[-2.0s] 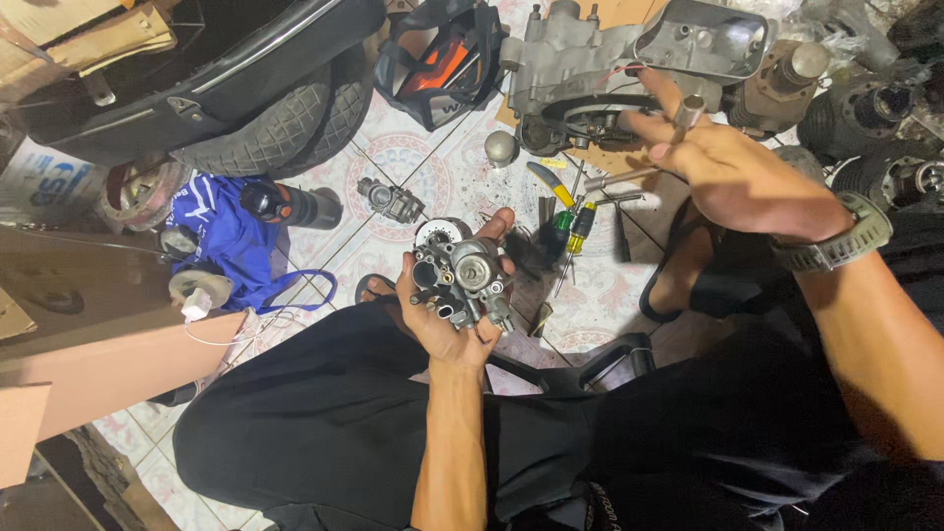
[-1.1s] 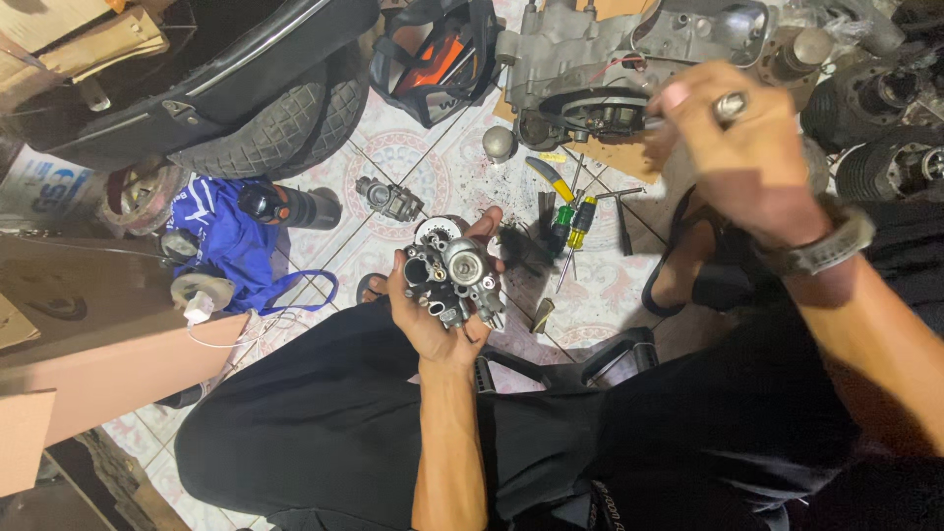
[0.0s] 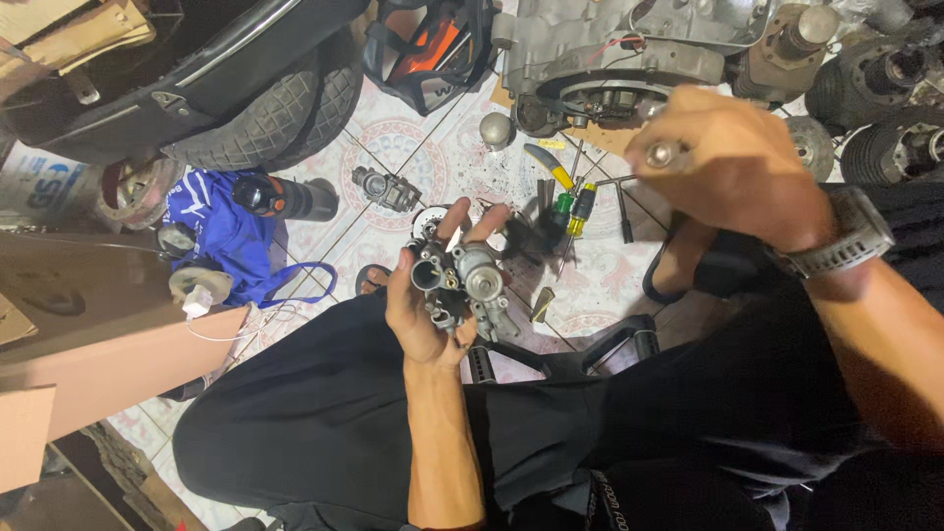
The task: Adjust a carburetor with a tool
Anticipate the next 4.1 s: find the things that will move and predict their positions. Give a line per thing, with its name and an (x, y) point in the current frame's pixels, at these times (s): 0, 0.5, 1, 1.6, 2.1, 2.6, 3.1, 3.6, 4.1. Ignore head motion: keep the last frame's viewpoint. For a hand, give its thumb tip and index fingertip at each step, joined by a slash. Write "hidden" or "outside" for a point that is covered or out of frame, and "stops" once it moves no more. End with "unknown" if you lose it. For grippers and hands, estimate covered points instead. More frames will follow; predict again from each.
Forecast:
gray metal carburetor: (465, 289) (480, 297) (488, 296) (469, 262) (458, 258) (452, 248) (452, 242) (453, 242) (466, 247)
Y-shaped socket wrench: (659, 152) (585, 204) (596, 194) (673, 148) (738, 145) (661, 159) (596, 222) (567, 247) (576, 261)
left hand: (406, 252)/(466, 205) (429, 251)/(494, 202) (438, 255)/(493, 205) (418, 234)/(471, 205) (402, 233)/(459, 203) (400, 234)/(455, 212) (390, 234)/(463, 198) (402, 247)/(447, 221) (419, 256)/(456, 231)
right hand: (637, 161)/(628, 163) (546, 242)/(541, 197) (535, 228)/(535, 223) (643, 160)/(657, 179) (711, 159)/(724, 154) (648, 157)/(626, 161) (568, 235)/(541, 215) (546, 250)/(519, 230) (535, 254)/(512, 237)

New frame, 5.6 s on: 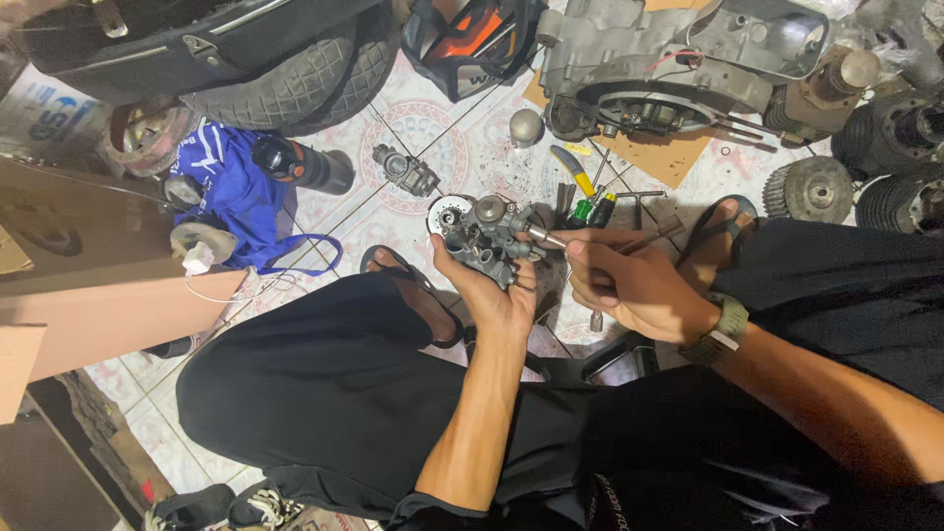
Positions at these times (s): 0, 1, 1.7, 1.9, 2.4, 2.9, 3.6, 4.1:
gray metal carburetor: (487, 239) (497, 242) (512, 239) (508, 237) (500, 239) stops
Y-shaped socket wrench: (608, 254) (616, 253) (622, 242) (628, 244) (618, 246) stops
left hand: (442, 233)/(477, 220) (453, 240)/(489, 212) (465, 243)/(502, 224) (461, 239)/(500, 222) (453, 239)/(496, 219) stops
right hand: (572, 249)/(544, 237) (582, 242)/(559, 233) (586, 243)/(568, 232) (591, 236)/(577, 236) (585, 239)/(563, 224) (588, 236)/(569, 243) (584, 250)/(556, 225) (584, 240)/(562, 230)

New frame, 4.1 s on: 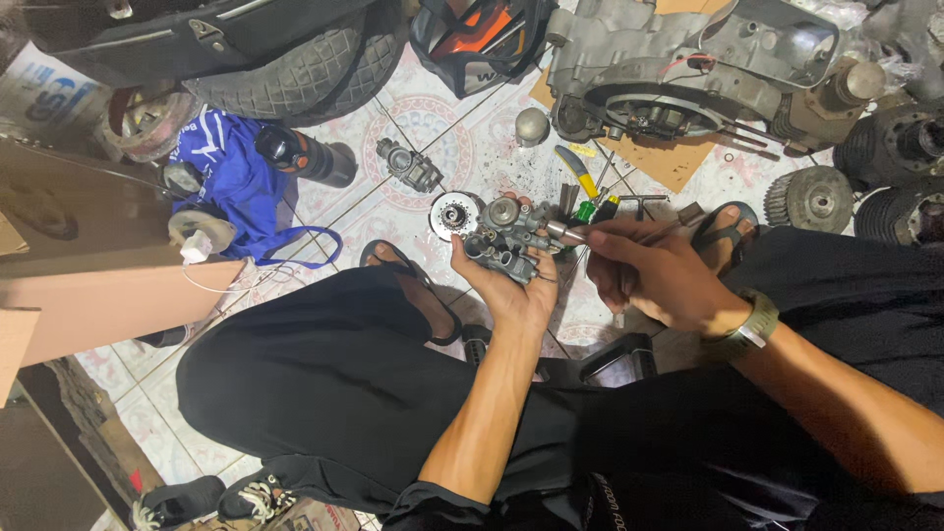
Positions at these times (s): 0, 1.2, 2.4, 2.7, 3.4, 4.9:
right hand: (593, 240)/(570, 229) (597, 239)/(575, 228) (592, 239)/(567, 241) (572, 251)/(563, 228) (590, 239)/(568, 237) (591, 244)/(569, 233)

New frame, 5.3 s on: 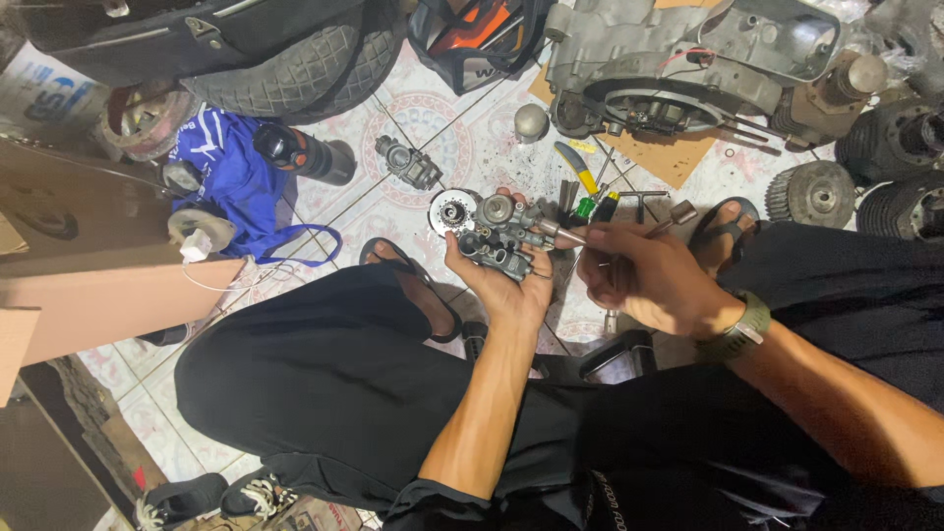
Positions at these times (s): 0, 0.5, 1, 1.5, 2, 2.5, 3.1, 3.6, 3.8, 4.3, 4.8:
right hand: (590, 238)/(560, 237) (581, 248)/(567, 236) (591, 240)/(573, 227) (595, 240)/(568, 231) (597, 239)/(565, 233) (579, 257)/(565, 242) (588, 242)/(565, 223) (589, 238)/(562, 228) (569, 262)/(555, 234) (591, 251)/(567, 232) (597, 242)/(567, 230)

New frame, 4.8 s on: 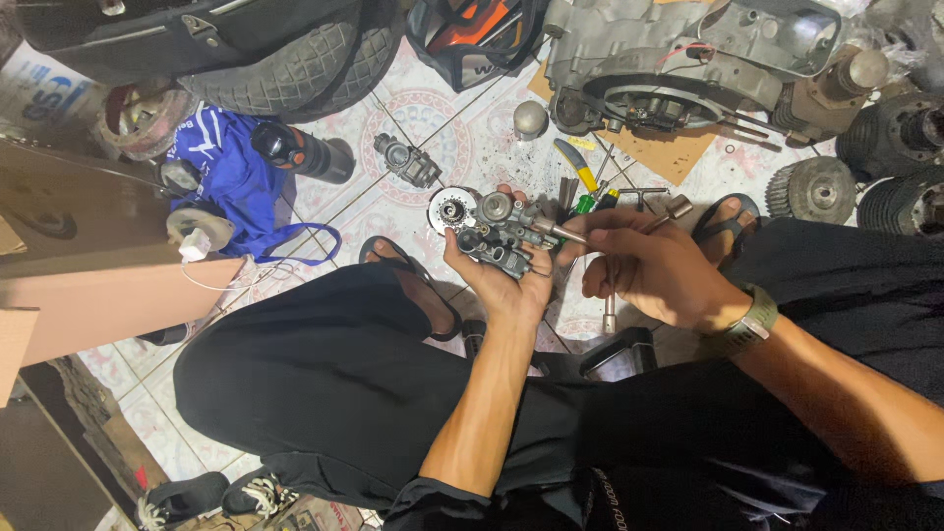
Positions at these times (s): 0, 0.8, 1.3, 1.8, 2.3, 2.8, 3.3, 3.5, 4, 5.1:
Y-shaped socket wrench: (612, 246) (615, 250) (610, 249) (618, 248) (613, 250) (610, 250) (624, 242) (634, 236) (616, 246) (617, 250)
right hand: (599, 239)/(569, 227) (592, 244)/(565, 227) (594, 247)/(564, 227) (596, 243)/(575, 228) (593, 242)/(568, 226) (581, 252)/(548, 239) (604, 233)/(583, 217) (615, 225)/(588, 216) (598, 242)/(570, 222) (601, 247)/(569, 227)

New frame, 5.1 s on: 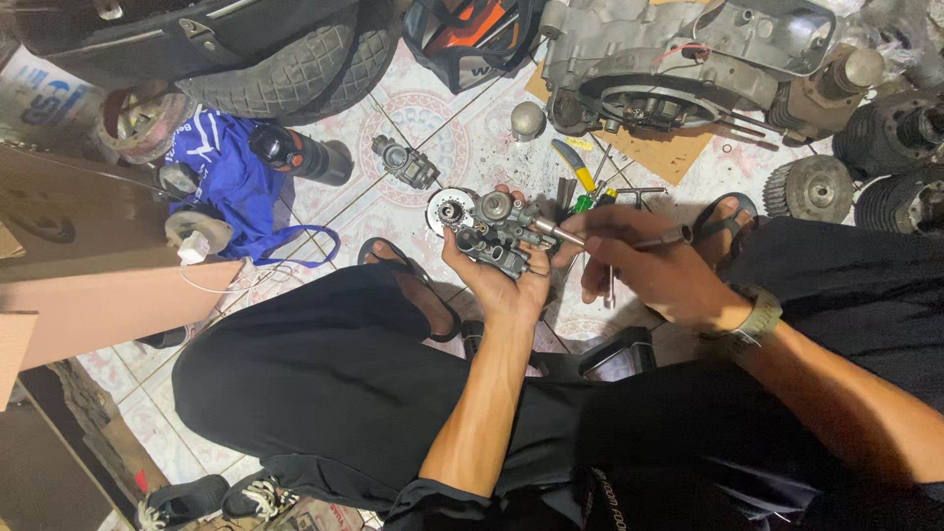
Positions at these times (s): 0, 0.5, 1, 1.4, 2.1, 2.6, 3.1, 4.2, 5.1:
gray metal carburetor: (494, 233) (493, 230) (493, 230) (493, 231) (497, 231) (498, 234) (523, 236) (529, 237) (537, 244)
left hand: (451, 231)/(498, 199) (449, 230)/(494, 202) (449, 231)/(496, 201) (448, 230)/(498, 197) (453, 230)/(497, 204) (456, 228)/(497, 203) (478, 229)/(517, 210) (477, 228)/(513, 211) (489, 228)/(527, 210)
right hand: (598, 246)/(566, 227) (597, 241)/(575, 224) (594, 241)/(568, 225) (591, 242)/(570, 224) (586, 246)/(567, 241) (580, 235)/(576, 227) (576, 235)/(574, 230) (571, 239)/(579, 222) (568, 244)/(591, 235)

